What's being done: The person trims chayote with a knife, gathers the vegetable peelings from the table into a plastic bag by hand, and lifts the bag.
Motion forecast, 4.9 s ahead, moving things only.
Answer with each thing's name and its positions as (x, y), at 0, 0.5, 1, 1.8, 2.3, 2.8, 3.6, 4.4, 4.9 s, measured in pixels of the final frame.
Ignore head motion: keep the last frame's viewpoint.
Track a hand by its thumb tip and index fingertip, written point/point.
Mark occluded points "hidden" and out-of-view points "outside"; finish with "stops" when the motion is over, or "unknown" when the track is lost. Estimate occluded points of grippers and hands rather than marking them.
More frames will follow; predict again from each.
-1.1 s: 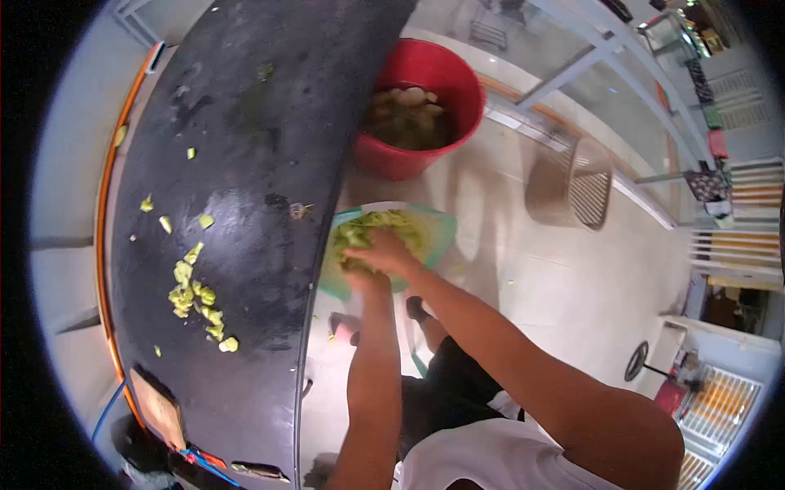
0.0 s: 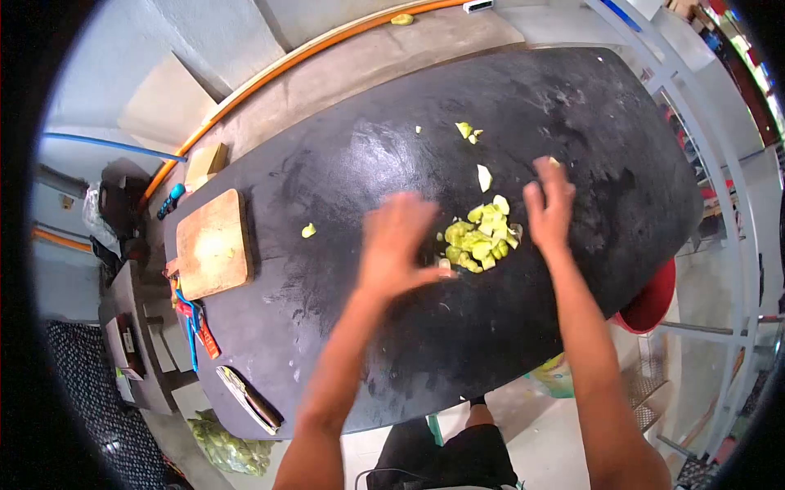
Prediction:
green and clear plastic bag: (553, 375) (553, 375) (553, 375) (562, 360) (550, 355) (550, 355) (550, 355) (550, 355) (544, 358)
large black table: (429, 233) (429, 233) (429, 233) (429, 233) (429, 233) (429, 233) (446, 208) (408, 174) (408, 174)
pile of green chayote peelings: (480, 238) (480, 238) (488, 261) (571, 334) hidden hidden hidden hidden hidden
left hand: (446, 273)/(422, 203) (459, 135)/(447, 107) (483, 254)/(489, 225) (566, 355)/(578, 341) (550, 347)/(553, 330) (580, 387)/(595, 366) (368, 394)/(374, 373) (364, 314)/(374, 310) (491, 379)/(482, 384)
right hand: (528, 189)/(543, 158) (477, 143)/(464, 126) (487, 270)/(481, 239) (528, 394)/(524, 386) (603, 363)/(608, 353) (613, 361)/(618, 343) (630, 250)/(634, 263) (607, 249)/(610, 240) (586, 380)/(591, 383)

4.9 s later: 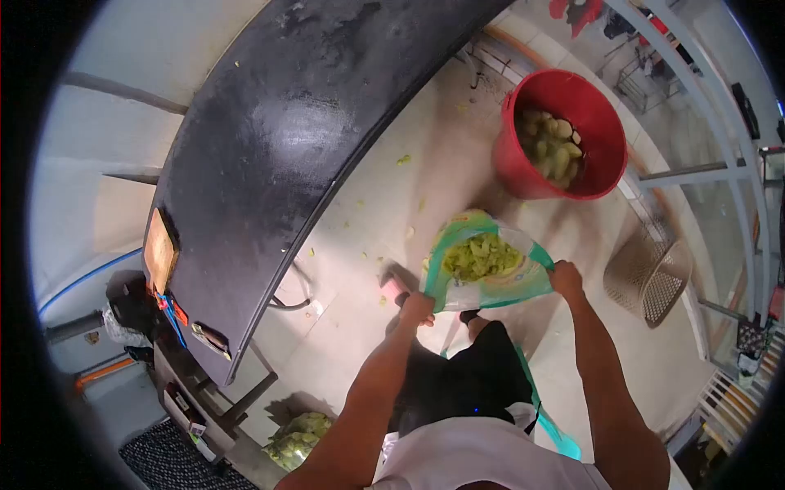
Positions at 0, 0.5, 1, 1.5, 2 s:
green and clear plastic bag: (486, 261) (418, 258) (319, 307) (307, 316) (304, 313)
left hand: (431, 300)/(428, 307) (360, 274)/(366, 278) (289, 349)/(295, 353) (295, 358)/(299, 363) (290, 344)/(300, 349)
right hand: (542, 270)/(554, 272) (469, 264)/(473, 263) (359, 288)/(370, 288) (441, 308)/(437, 299) (587, 440)/(587, 440)

